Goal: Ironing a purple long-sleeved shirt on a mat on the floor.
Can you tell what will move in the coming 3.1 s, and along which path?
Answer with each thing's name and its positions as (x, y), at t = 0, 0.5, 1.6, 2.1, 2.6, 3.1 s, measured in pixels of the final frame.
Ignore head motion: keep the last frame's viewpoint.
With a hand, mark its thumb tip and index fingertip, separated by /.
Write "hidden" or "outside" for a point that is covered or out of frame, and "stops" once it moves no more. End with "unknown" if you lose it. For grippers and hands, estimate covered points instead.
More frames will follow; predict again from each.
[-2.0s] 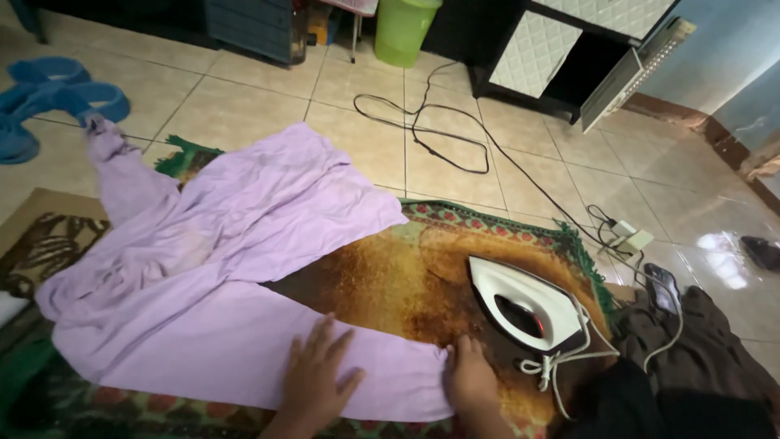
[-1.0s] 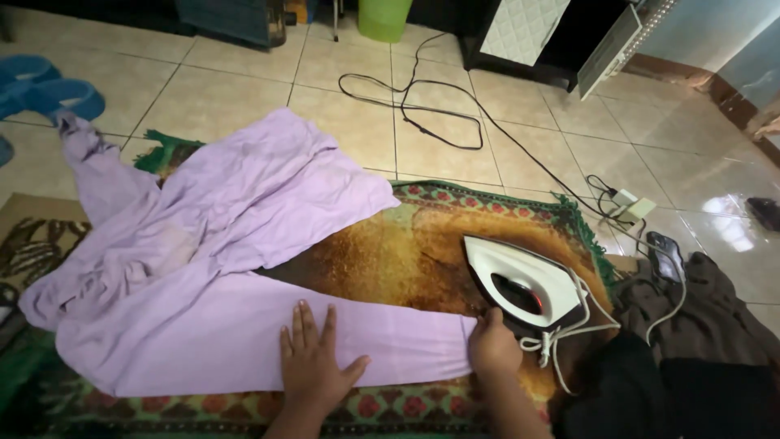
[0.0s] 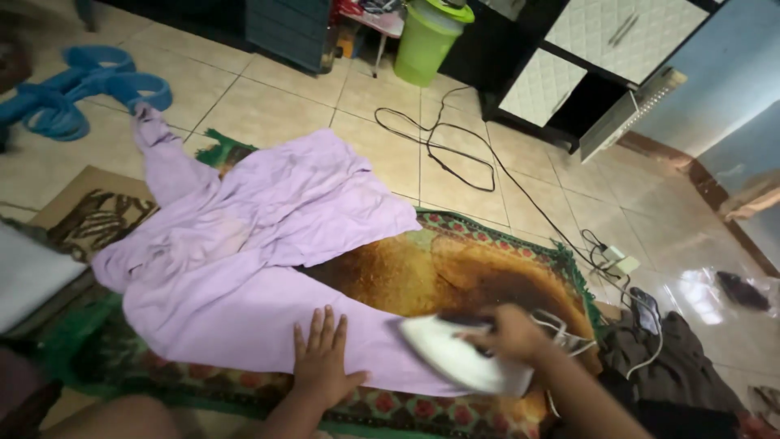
purple long-sleeved shirt: (256, 244) (263, 251) (271, 257) (270, 252) (271, 251) (283, 225)
white and black electric iron: (466, 354) (441, 368) (415, 374) (425, 362) (455, 317) (543, 298)
left hand: (365, 375)/(343, 317) (361, 384)/(342, 314) (361, 345)/(344, 313) (365, 348)/(346, 314) (344, 348)/(345, 321) (347, 329)/(347, 313)
right hand: (461, 341)/(470, 332) (431, 353)/(454, 349) (403, 346)/(436, 352) (416, 337)/(445, 344) (440, 288)/(464, 302) (551, 294)/(554, 280)

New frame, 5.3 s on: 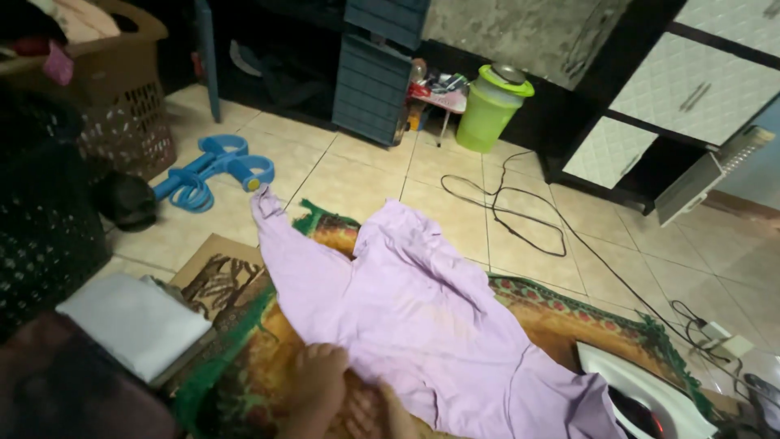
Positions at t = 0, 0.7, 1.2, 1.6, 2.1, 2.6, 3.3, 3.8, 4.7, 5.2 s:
purple long-sleeved shirt: (427, 323) (436, 324) (442, 349) (501, 166) (475, 338) (492, 365) (490, 365) (484, 350) (476, 362) (516, 369)
white and black electric iron: (640, 400) (640, 400) (640, 400) (640, 400) (640, 400) (640, 400) (640, 400) (640, 400) (645, 378) (498, 434)
left hand: (339, 367)/(340, 364) (343, 307)/(370, 296) (318, 277)/(333, 277) (242, 95)/(261, 83) (242, 321)/(245, 316) (223, 344)/(220, 343) (250, 337)/(223, 303) (376, 384)/(359, 345) (377, 412)/(362, 368) (321, 399)/(312, 370)
right hand: (386, 376)/(356, 374) (537, 407)/(531, 390) (612, 366)/(588, 359) (775, 173)/(743, 156) (566, 422)/(557, 408) outside outside (614, 430)/(614, 412) (655, 360)/(678, 367) (502, 410)/(528, 424)

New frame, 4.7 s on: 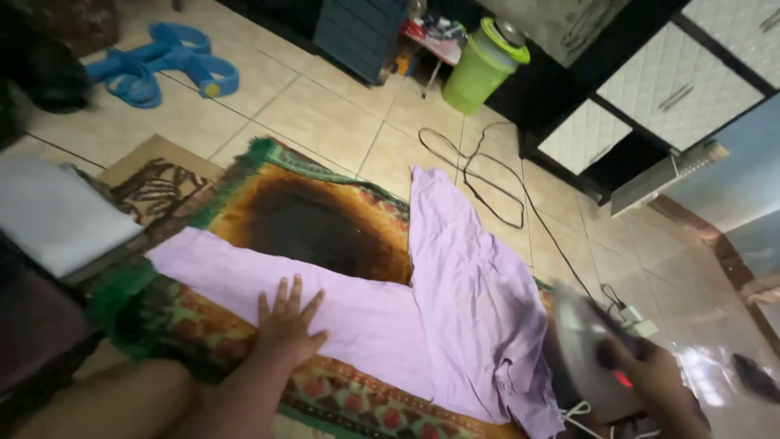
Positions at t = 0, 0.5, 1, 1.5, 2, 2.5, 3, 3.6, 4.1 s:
purple long-sleeved shirt: (439, 311) (476, 325) (468, 329) (461, 321) (455, 324) (450, 320) (436, 330) (464, 321) (458, 312)
white and black electric iron: (597, 360) (445, 382) (419, 381) (422, 367) (404, 365) (365, 352) (371, 381) (412, 366) (384, 376)
left hand: (328, 337)/(320, 292) (272, 313)/(267, 283) (274, 302)/(283, 278) (289, 327)/(291, 293) (291, 308)/(301, 293) (329, 301)/(320, 295) (269, 294)/(264, 282) (229, 276)/(206, 237) (223, 297)/(219, 245)
right hand: (607, 343)/(624, 354) (452, 360)/(472, 376) (427, 354)/(444, 374) (436, 335)/(452, 353) (417, 338)/(436, 356) (379, 328)/(399, 344) (383, 356)/(406, 372) (421, 335)/(433, 358) (390, 348)/(411, 366)

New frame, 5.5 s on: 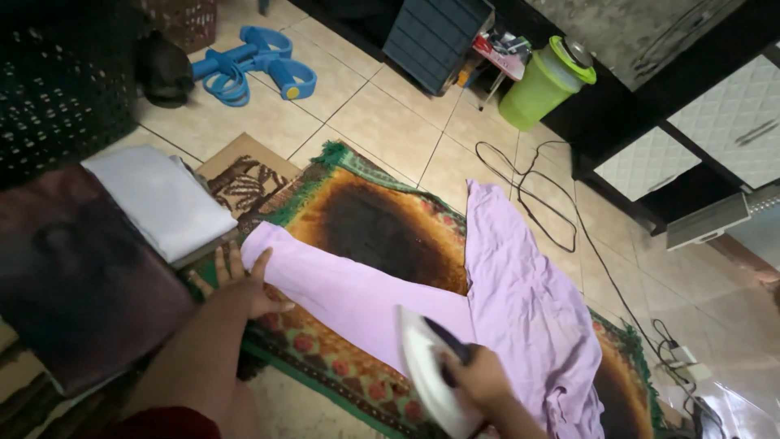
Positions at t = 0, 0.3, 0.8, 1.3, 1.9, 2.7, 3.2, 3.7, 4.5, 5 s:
purple long-sleeved shirt: (494, 317) (495, 319) (487, 309) (497, 338) (506, 339) (492, 317) (504, 326) (493, 346) (502, 331) (510, 332)
white and black electric iron: (439, 370) (362, 325) (462, 358) (396, 391) (322, 326) (418, 351) (334, 284) (372, 349) (423, 337) (430, 380)
left hand: (293, 313)/(266, 253) (290, 301)/(270, 250) (269, 277)/(258, 263) (264, 267)/(251, 267) (262, 267)/(251, 267) (287, 245)/(287, 224) (277, 242)/(279, 238) (274, 241)/(283, 233) (293, 274)/(289, 249) (295, 271)/(284, 232)
right hand: (440, 353)/(456, 371) (356, 303)/(377, 312) (461, 335)/(476, 349) (399, 378)/(422, 378) (317, 312)/(344, 312) (420, 341)/(441, 353) (335, 273)/(361, 274) (371, 339)/(397, 345) (424, 316)/(448, 330) (428, 368)/(443, 373)

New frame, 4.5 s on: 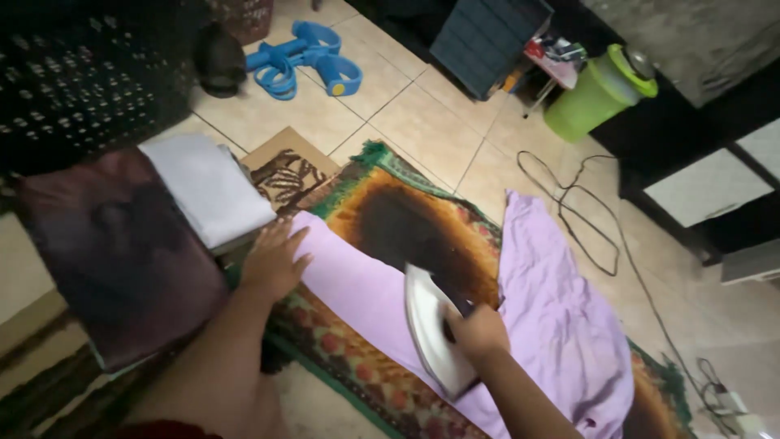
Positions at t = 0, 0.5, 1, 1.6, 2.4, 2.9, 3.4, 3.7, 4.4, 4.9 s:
purple long-sleeved shirt: (524, 329) (533, 331) (525, 294) (520, 314) (494, 280) (494, 257) (495, 246) (413, 212) (392, 213) (416, 211)
white and black electric iron: (441, 329) (458, 382) (451, 324) (416, 354) (554, 345) (563, 334) (664, 337) (719, 375) (703, 414) (703, 414)
left hand: (311, 252)/(308, 226) (313, 249)/(304, 208) (310, 265)/(309, 232) (310, 270)/(307, 237) (284, 246)/(280, 211) (435, 342)/(450, 322) (381, 239)/(394, 228) (247, 148)/(244, 147) (403, 285)/(402, 292) (455, 303)/(446, 296)
right hand: (442, 306)/(466, 323) (444, 361)/(459, 367) (436, 295)/(454, 309) (417, 326)/(440, 341) (534, 314)/(544, 335) (526, 320)/(536, 338) (627, 331)/(641, 341) (667, 364)/(667, 366) (506, 333)/(533, 317) (438, 297)/(440, 289)

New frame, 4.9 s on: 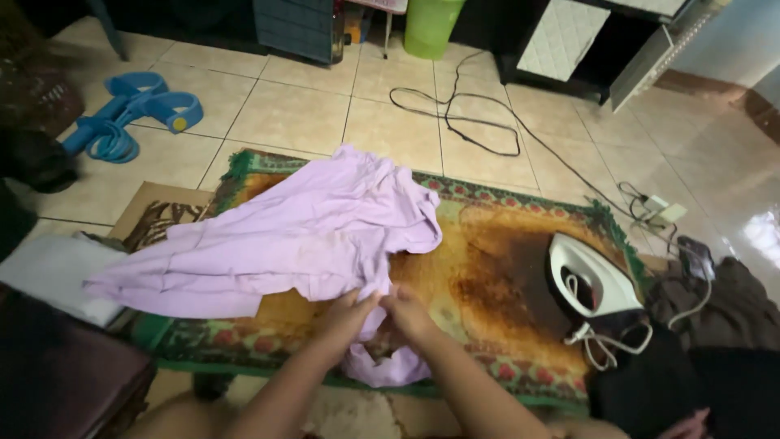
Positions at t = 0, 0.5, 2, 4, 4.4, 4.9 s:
purple long-sleeved shirt: (317, 244) (323, 280) (393, 104) (359, 265) (351, 265) (322, 264)
left hand: (377, 300)/(377, 298) (293, 395)/(311, 368) (215, 140)/(226, 109) (188, 289)/(151, 257) (325, 313)/(298, 282) (322, 329)/(294, 291)
right hand: (379, 301)/(380, 294) (437, 263)/(406, 249) (597, 127)/(598, 111) (564, 347)/(571, 338) (490, 325)/(492, 316) (320, 135)/(315, 122)

